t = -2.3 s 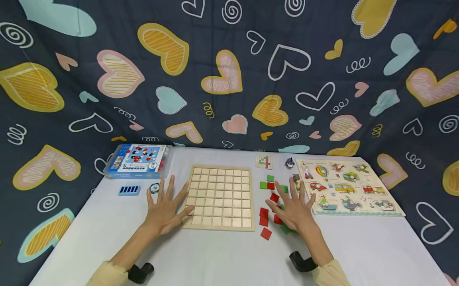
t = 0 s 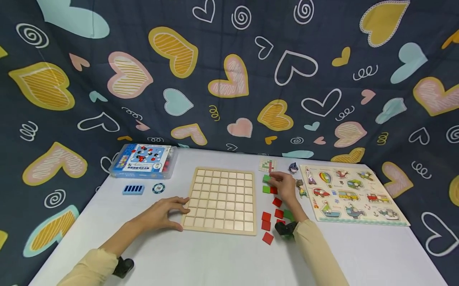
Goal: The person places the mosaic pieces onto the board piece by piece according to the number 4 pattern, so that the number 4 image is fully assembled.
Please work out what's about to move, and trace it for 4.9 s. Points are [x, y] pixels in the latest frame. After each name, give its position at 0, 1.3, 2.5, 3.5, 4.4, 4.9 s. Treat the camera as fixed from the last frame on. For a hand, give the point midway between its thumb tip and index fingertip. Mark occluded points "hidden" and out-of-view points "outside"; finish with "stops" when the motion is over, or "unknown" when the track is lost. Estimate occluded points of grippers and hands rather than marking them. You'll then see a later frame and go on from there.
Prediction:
green square tile: [267, 179] [233, 176] stops
lime green square tile: [266, 189] [266, 189] [266, 189] [264, 189] [256, 188] [257, 187]
right hand: [267, 177] [233, 174] [268, 186] [262, 187] [255, 188] [256, 187]

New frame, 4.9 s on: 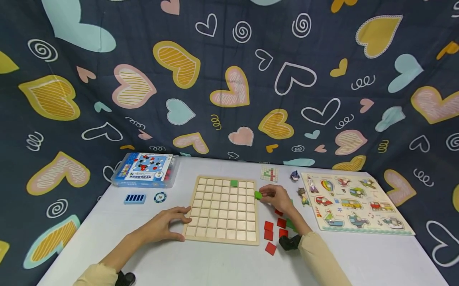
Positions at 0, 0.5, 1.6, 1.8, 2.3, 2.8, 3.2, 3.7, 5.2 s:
lime green square tile: [258, 195] [251, 192] [229, 189] [228, 189] stops
green square tile: [289, 202] [289, 202] [289, 202] [289, 202] [289, 202] [289, 202] [289, 202] [283, 198] [267, 193]
right hand: [257, 195] [251, 192] [229, 188] [228, 187] [227, 187] [260, 192] [287, 203] [281, 198] [268, 193]

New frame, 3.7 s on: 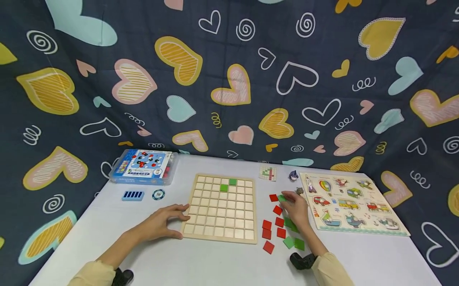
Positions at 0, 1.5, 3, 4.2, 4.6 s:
green square tile: [282, 198] [266, 192] [215, 194] stops
right hand: [279, 198] [266, 192] [215, 193] [293, 228] [295, 229]

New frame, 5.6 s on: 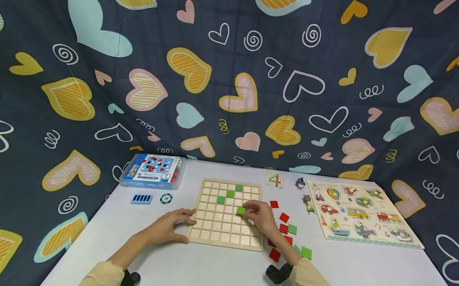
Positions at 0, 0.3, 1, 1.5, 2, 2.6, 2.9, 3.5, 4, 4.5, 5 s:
lime green square tile: [241, 211] [227, 208] [211, 207] stops
lime green square tile: [306, 253] [306, 253] [306, 253] [306, 253] [307, 252] [307, 251] [307, 248] [270, 227] [235, 217] [215, 215] [211, 215]
right hand: [241, 211] [225, 208] [209, 206] [226, 208] [280, 236] [306, 252] [305, 248] [268, 227] [233, 218] [213, 216] [209, 215]

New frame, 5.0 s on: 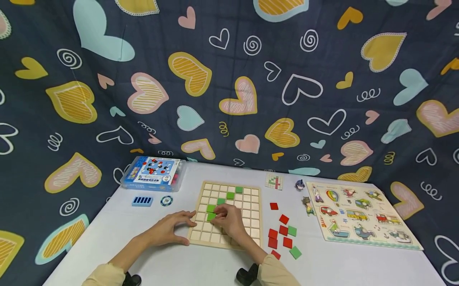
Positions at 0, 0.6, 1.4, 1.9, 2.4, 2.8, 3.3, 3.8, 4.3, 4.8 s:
green square tile: [292, 231] [292, 231] [292, 229] [286, 226] [253, 224] [229, 224] [220, 218] stops
green square tile: [296, 253] [296, 253] [296, 253] [296, 253] [296, 253] [296, 253] [296, 253] [296, 253] [296, 251] [293, 242]
right hand: [209, 217] [221, 215] [292, 230] [286, 227] [254, 226] [230, 225] [220, 219] [232, 220] [290, 250] [290, 239]

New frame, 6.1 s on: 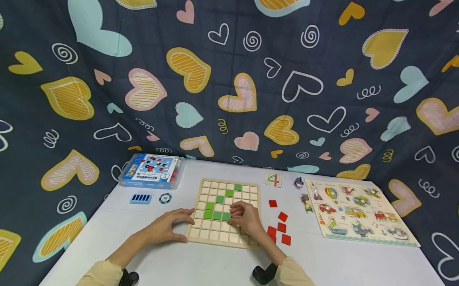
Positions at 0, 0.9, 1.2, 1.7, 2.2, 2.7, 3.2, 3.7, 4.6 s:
red square tile: [273, 203] [273, 203] [273, 203] [267, 200] [246, 196] [241, 195] stops
right hand: [226, 215] [274, 202] [272, 202] [266, 199] [246, 195] [239, 193] [238, 193] [265, 199] [281, 214]

